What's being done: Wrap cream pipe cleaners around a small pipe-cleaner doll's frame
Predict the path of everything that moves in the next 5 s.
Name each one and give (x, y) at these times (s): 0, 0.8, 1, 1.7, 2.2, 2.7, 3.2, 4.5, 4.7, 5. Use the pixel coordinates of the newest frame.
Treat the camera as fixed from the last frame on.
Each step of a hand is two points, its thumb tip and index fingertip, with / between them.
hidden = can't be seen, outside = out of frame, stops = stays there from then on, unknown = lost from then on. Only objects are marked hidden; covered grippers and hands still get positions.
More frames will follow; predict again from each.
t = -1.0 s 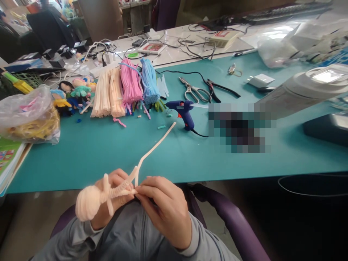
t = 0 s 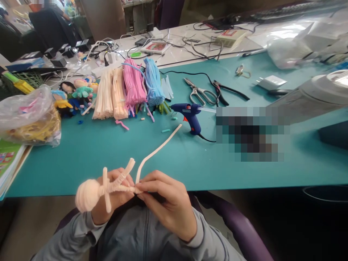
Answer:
cream pipe-cleaner doll: (105, 188) (97, 182) (94, 190) (100, 176) (111, 170) (109, 167) stops
long cream pipe cleaner: (155, 152) (151, 148) (155, 152) (165, 155) (174, 171) (179, 177) (146, 204) (137, 201) stops
left hand: (133, 192)/(128, 188) (127, 186)/(119, 186) (127, 184)/(118, 186) (126, 179)/(120, 177) (131, 184)/(129, 180) (128, 181)/(128, 177) (126, 178)/(125, 177) (129, 184)/(127, 186) stops
right hand: (141, 189)/(134, 188) (134, 186)/(127, 183) (133, 183)/(127, 184) (135, 170)/(134, 174) (131, 180)/(137, 183) (130, 175)/(135, 181) (127, 179)/(132, 180) (127, 181)/(133, 184) stops

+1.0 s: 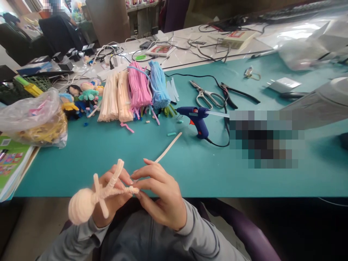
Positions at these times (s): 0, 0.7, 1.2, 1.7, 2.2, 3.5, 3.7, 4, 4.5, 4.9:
cream pipe-cleaner doll: (99, 195) (105, 181) (116, 174) (114, 170) (113, 168) (115, 169) stops
long cream pipe cleaner: (162, 157) (172, 160) (182, 178) (187, 184) (152, 211) (143, 208) stops
left hand: (133, 190)/(124, 191) (132, 184)/(126, 181) (137, 189)/(135, 184) (133, 185)/(133, 182) (131, 182)/(130, 181) (134, 189)/(132, 191) (136, 189)/(133, 191) (136, 189)/(134, 191) (137, 192)/(134, 192) (137, 191)/(133, 192)
right hand: (139, 188)/(133, 190) (141, 176)/(140, 179) (137, 185)/(143, 188) (136, 180)/(140, 186) (132, 184)/(137, 185) (133, 187)/(138, 189) (133, 187)/(139, 190) stops

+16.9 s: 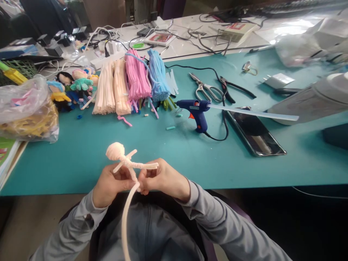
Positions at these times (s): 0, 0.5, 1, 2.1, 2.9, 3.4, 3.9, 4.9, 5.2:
cream pipe-cleaner doll: (124, 160) (122, 156) (119, 158) (107, 171) (112, 189) (127, 196) (128, 166) (125, 147) (127, 143)
long cream pipe cleaner: (124, 222) (138, 218) (170, 208) (210, 161) (219, 156) (260, 154) (204, 201) (196, 170) (237, 135)
left hand: (138, 182)/(132, 179) (136, 177)/(129, 172) (136, 177)/(131, 173) (134, 179)/(128, 179) (132, 197)/(129, 173) (138, 182)/(139, 176) (143, 149)/(140, 149) (141, 136)/(132, 130) (140, 143)/(134, 139)
right hand: (138, 186)/(140, 187) (132, 176)/(142, 181) (136, 172)/(139, 176) (129, 177)/(138, 180) (140, 177)/(144, 178) (143, 175)/(147, 178) (148, 153)/(144, 154) (145, 139)/(143, 142) (141, 142)/(140, 144)

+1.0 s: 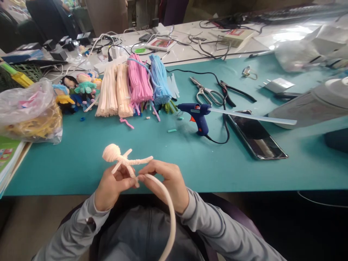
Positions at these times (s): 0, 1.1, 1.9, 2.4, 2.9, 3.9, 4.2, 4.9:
cream pipe-cleaner doll: (121, 159) (110, 172) (115, 191) (129, 197) (130, 168) (127, 149) (129, 145) (130, 151)
long cream pipe cleaner: (172, 210) (211, 164) (220, 159) (260, 157) (206, 204) (197, 172) (237, 138) (164, 116)
left hand: (138, 179)/(132, 175) (136, 181)/(130, 181) (134, 199)/(131, 174) (140, 184)/(140, 178) (145, 151)/(142, 151) (143, 138)/(134, 132) (142, 145)/(136, 141) (146, 150)/(139, 143)
right hand: (138, 174)/(141, 178) (131, 178)/(140, 182) (142, 178)/(146, 180) (145, 177)/(149, 180) (150, 155)/(146, 156) (147, 141)/(145, 144) (143, 144)/(142, 146) (143, 145)/(145, 145)

